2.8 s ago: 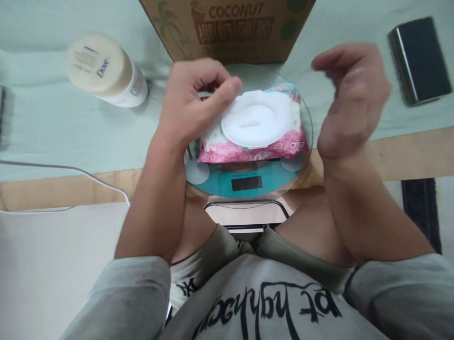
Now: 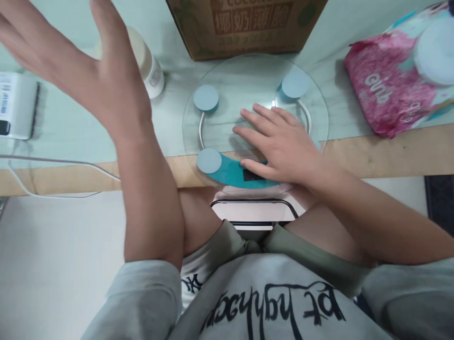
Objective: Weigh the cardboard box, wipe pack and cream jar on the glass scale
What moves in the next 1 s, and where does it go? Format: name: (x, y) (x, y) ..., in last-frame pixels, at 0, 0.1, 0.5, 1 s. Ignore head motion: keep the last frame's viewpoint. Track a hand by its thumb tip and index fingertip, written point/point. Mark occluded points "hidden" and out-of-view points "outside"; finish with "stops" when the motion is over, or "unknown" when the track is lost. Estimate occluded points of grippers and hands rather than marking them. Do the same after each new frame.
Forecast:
Dove cream jar: (142, 61) (142, 61) (130, 59) (245, 98)
right hand: (241, 162)/(232, 131) (241, 163)/(232, 131) (241, 164)/(231, 133) (341, 68)/(302, 61)

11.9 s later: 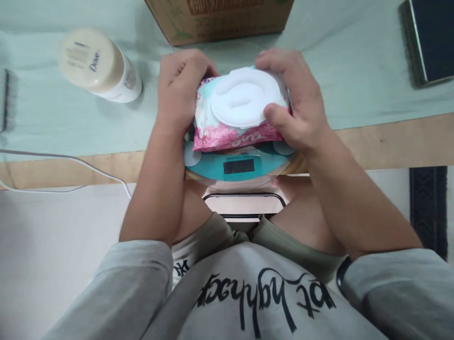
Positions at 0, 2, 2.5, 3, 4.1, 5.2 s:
pink and blue wipe pack: (241, 110) (370, 63) stops
Dove cream jar: (100, 66) (100, 66) (97, 64) (142, 76) (248, 105) (111, 65)
left hand: (203, 62)/(218, 82) (160, 5)/(196, 71) (121, 65)/(63, 30) unknown
right hand: (264, 107)/(250, 70) (231, 142)/(228, 109) (231, 141)/(226, 110) (263, 105)/(270, 47) (292, 75)/(263, 69) (281, 83)/(259, 72)

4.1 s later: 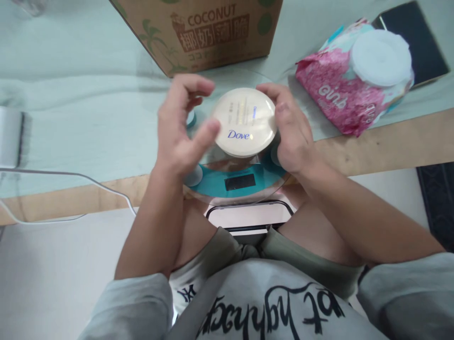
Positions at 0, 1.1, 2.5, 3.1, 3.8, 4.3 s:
pink and blue wipe pack: (355, 77) (355, 77) (234, 130) (241, 125) (242, 119) (234, 119)
Dove cream jar: (244, 125) (118, 102) stops
left hand: (221, 122)/(214, 102) (245, 130)/(253, 109) (160, 131)/(153, 61) (210, 119)/(222, 100) (210, 113)/(220, 96) (204, 115)/(210, 91)
right hand: (281, 99)/(254, 92) (272, 105)/(251, 94) (227, 157)/(218, 101) (274, 93)/(254, 88) (275, 83)/(256, 88) (274, 85)/(252, 90)

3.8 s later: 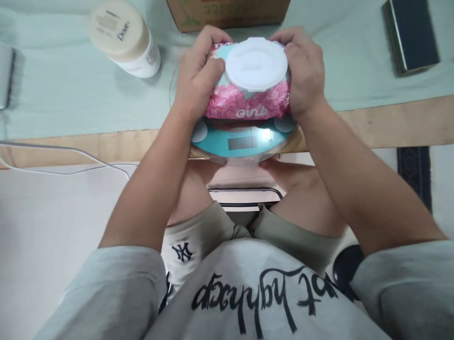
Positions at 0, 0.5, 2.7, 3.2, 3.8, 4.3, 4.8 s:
pink and blue wipe pack: (248, 80) (243, 78) (244, 81) (294, 74) (371, 64) stops
left hand: (219, 64)/(231, 50) (211, 72)/(220, 47) unknown
right hand: (284, 42)/(265, 49) (285, 38)/(262, 47) (244, 93)/(238, 32) unknown

